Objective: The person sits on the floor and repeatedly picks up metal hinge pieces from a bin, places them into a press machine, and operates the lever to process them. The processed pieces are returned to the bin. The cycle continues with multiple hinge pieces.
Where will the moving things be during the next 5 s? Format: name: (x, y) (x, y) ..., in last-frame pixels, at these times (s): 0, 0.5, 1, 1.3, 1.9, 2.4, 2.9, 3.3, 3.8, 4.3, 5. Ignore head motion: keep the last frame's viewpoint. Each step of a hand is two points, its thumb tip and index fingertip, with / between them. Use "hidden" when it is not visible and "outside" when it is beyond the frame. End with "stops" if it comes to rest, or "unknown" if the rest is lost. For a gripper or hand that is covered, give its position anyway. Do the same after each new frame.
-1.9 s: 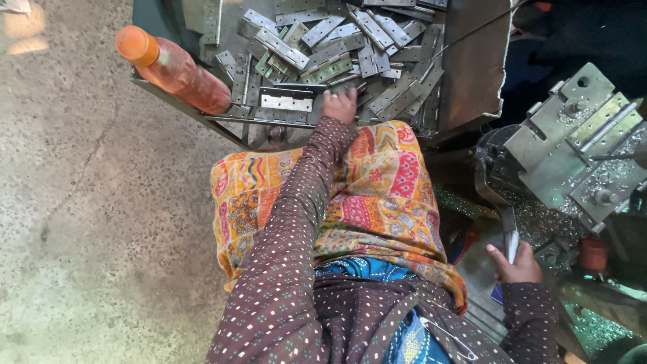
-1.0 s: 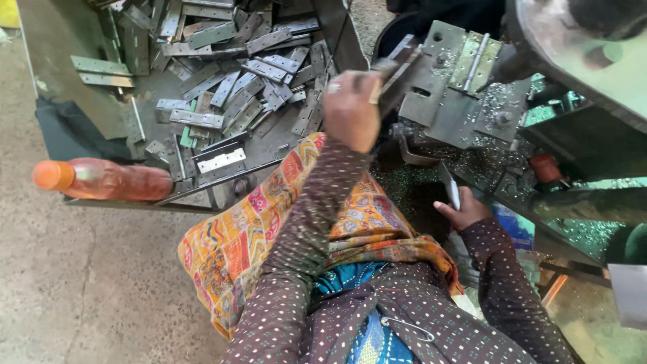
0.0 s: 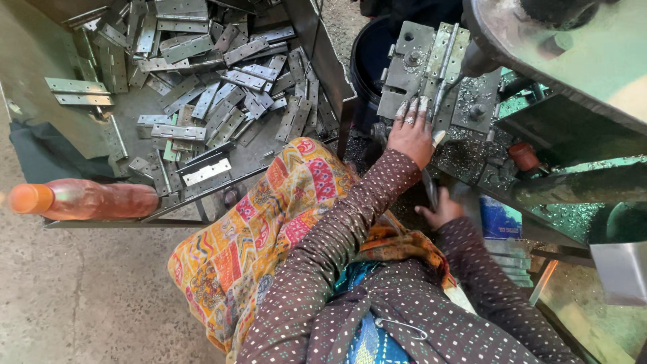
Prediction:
metal press lever: (428, 182) (434, 181) (427, 186) (427, 183) (435, 173) (433, 177) (429, 178) (425, 180) (436, 169) (421, 185) (443, 180)
steel butt hinge: (437, 107) (438, 110) (438, 100) (441, 92) (444, 78) (446, 78) (448, 61) (447, 53) (442, 63) (446, 63) (434, 120)
left hand: (429, 138)/(427, 118) (425, 142)/(424, 126) (424, 131)/(422, 120) (426, 130)/(424, 120) (433, 114)/(429, 109) (429, 120)/(426, 115) (435, 99)/(432, 90) (430, 97)/(429, 87) (423, 111)/(422, 103) (428, 102)/(427, 94) (425, 150)/(425, 137)
right hand: (417, 209)/(440, 191) (421, 210)/(444, 199) (420, 208)/(442, 193) (419, 210)/(440, 197) (425, 199)/(448, 191) (422, 203)/(445, 191) (422, 206)/(444, 194) (419, 205)/(438, 198) (424, 192)/(451, 184) (416, 213)/(434, 201) (455, 176)/(474, 162)

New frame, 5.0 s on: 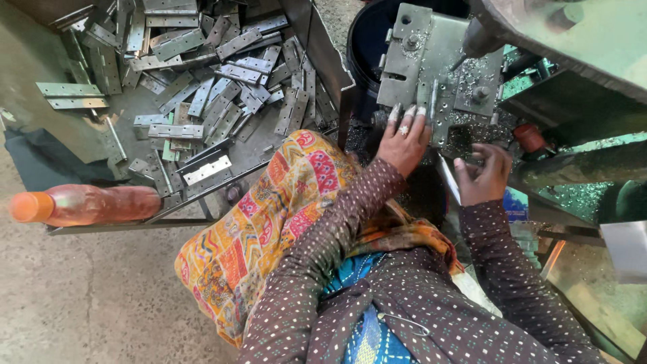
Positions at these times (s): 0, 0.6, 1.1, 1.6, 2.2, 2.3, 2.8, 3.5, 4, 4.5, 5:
metal press lever: (444, 168) (438, 165) (439, 163) (426, 171) (433, 168) (424, 173) (428, 168) (423, 175) (435, 167) (436, 163) (425, 173)
steel butt hinge: (433, 107) (407, 102) (431, 102) (438, 87) (438, 92) (436, 92) (439, 71) (436, 78) (446, 66) stops
left hand: (425, 138)/(424, 125) (439, 107)/(442, 92) (433, 129)/(417, 108) (440, 120)/(427, 99) (436, 126)/(428, 102) (434, 127)/(426, 104) (428, 99)/(428, 87) (425, 107)/(425, 95) (436, 105)/(435, 93) (432, 104)/(431, 97) (432, 109)/(433, 100)
right hand: (457, 163)/(475, 148) (459, 167)/(478, 151) (456, 164)/(469, 152) (420, 197)/(439, 180) (423, 194)/(446, 180) (416, 198)/(438, 187) (422, 192)/(444, 177) (417, 198)/(436, 181) (426, 190)/(448, 177) (425, 192)/(448, 176) (420, 201)/(439, 185)

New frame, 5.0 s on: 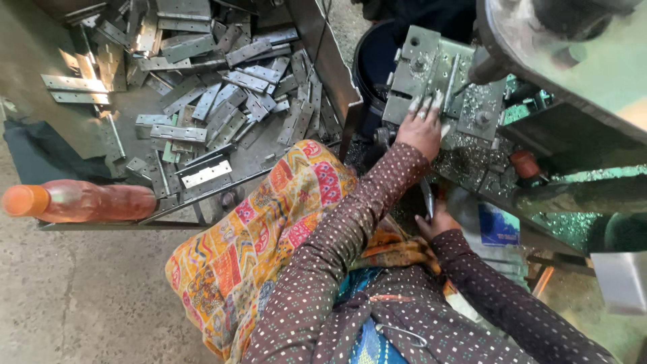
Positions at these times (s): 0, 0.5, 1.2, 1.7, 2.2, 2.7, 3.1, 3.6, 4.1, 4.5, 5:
metal press lever: (426, 188) (425, 188) (429, 179) (430, 177) (427, 170) (434, 177) (433, 180) (436, 186) (435, 188) (437, 190) (420, 202)
steel butt hinge: (450, 83) (455, 64) (451, 69) stops
steel butt hinge: (204, 160) (204, 160) (204, 160) (208, 163) (206, 151) (220, 138) (345, 118) (422, 115) (421, 122) (444, 127) (441, 130)
left hand: (436, 127)/(437, 117) (435, 105)/(435, 92) (250, 143)/(240, 130) (215, 161)/(215, 154) (223, 149)/(217, 136) (209, 132)/(202, 127) (338, 101)/(340, 80) (415, 126)/(426, 108) (425, 164)/(410, 132) (442, 160)/(430, 138) (443, 152)/(432, 134)
right hand: (419, 216)/(438, 201) (415, 210)/(434, 201) (436, 211)/(451, 200) (433, 213)/(450, 201) (429, 201)/(445, 192) (433, 208)/(450, 198) (429, 210)/(447, 202) (426, 210)/(447, 199) (425, 212)/(444, 203) (425, 220)/(450, 206) (417, 230)/(434, 219)

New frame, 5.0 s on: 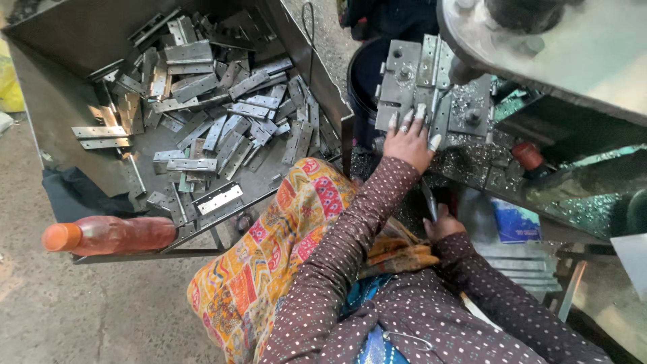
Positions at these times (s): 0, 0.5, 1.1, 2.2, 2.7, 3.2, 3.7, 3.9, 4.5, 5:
metal press lever: (427, 192) (437, 184) (439, 175) (430, 188) (431, 189) (443, 179) (435, 175) (438, 171) (434, 173) (433, 178)
steel butt hinge: (434, 116) (434, 98) (433, 92) (437, 85) (440, 65) (434, 118) (419, 112) (416, 104) (430, 104) (433, 104)
left hand: (438, 137)/(426, 122) (429, 128)/(424, 113) (425, 122)/(421, 113) (427, 123)/(426, 112) (425, 110)/(424, 97) (428, 149)/(427, 138) (445, 119)/(442, 113) (426, 115)/(422, 101) (430, 137)/(422, 117) (424, 130)/(420, 119)
right hand: (426, 219)/(442, 207) (432, 208)/(451, 197) (429, 204)/(451, 189) (426, 214)/(448, 198) (423, 216)/(441, 205) (452, 178)/(471, 159) (454, 179)/(469, 163) (454, 175)/(469, 160) (438, 189)/(455, 171) (429, 205)/(448, 189)

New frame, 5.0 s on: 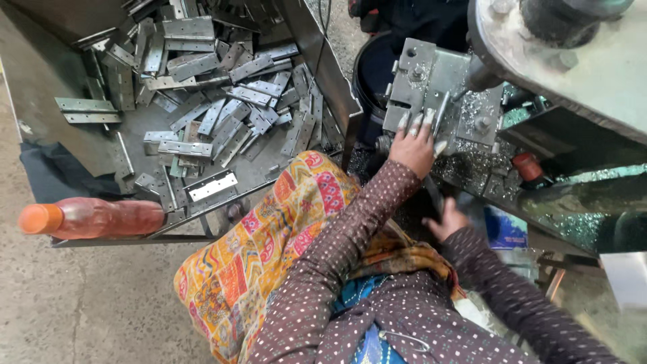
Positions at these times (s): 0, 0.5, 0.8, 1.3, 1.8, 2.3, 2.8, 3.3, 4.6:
metal press lever: (433, 190) (426, 197) (439, 184) (432, 190) (433, 190) (433, 187) (438, 185) (445, 185) (444, 190)
steel butt hinge: (440, 116) (438, 104) (447, 92) (449, 88) (453, 58) (456, 74) stops
shiny steel butt hinge: (212, 187) (212, 187) (212, 187) (212, 187) (212, 187) (212, 187) (197, 184) (402, 108) (446, 119)
left hand: (430, 144)/(427, 132) (428, 142)/(425, 125) (438, 132)/(433, 119) (434, 132)/(435, 118) (444, 119)/(439, 108) (269, 141)/(268, 140) (208, 175)/(204, 172) (410, 133)/(400, 113) (439, 141)/(435, 128)
right hand: (426, 217)/(447, 202) (419, 226)/(437, 214) (428, 215)/(451, 201) (426, 218)/(448, 205) (421, 215)/(441, 200) (433, 219)/(461, 208) (436, 214)/(462, 205) (436, 208)/(461, 198) (436, 215)/(458, 203)

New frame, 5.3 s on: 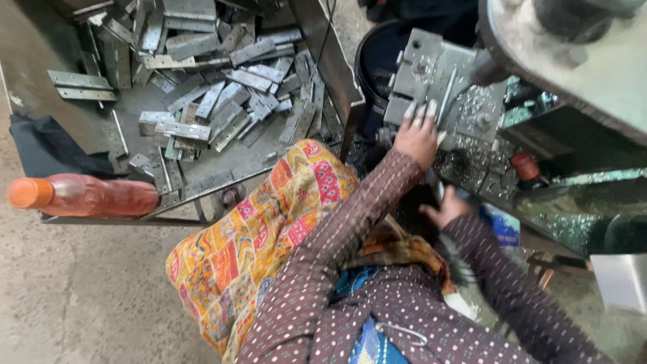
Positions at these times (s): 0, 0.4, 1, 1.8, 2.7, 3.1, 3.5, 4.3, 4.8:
metal press lever: (437, 184) (425, 188) (423, 189) (437, 189) (439, 187) (425, 191) (436, 180) stops
shiny steel butt hinge: (444, 99) (451, 83) (450, 66) (443, 145) (442, 122) (442, 113) (443, 97) (455, 78) (452, 81)
left hand: (434, 133)/(431, 119) (432, 124)/(433, 112) (436, 103)/(435, 94) (436, 162)/(438, 153) (440, 149)/(431, 132) (432, 141)/(430, 125) (440, 122)/(433, 111) (443, 114)/(445, 98) (439, 127)/(435, 114)
right hand: (424, 208)/(447, 195) (416, 213)/(433, 205) (416, 209)/(435, 199) (457, 187)/(487, 172) (453, 192)/(467, 180) (416, 212)/(435, 198) (423, 204)/(446, 191) (424, 206)/(446, 194) (425, 207)/(447, 197)

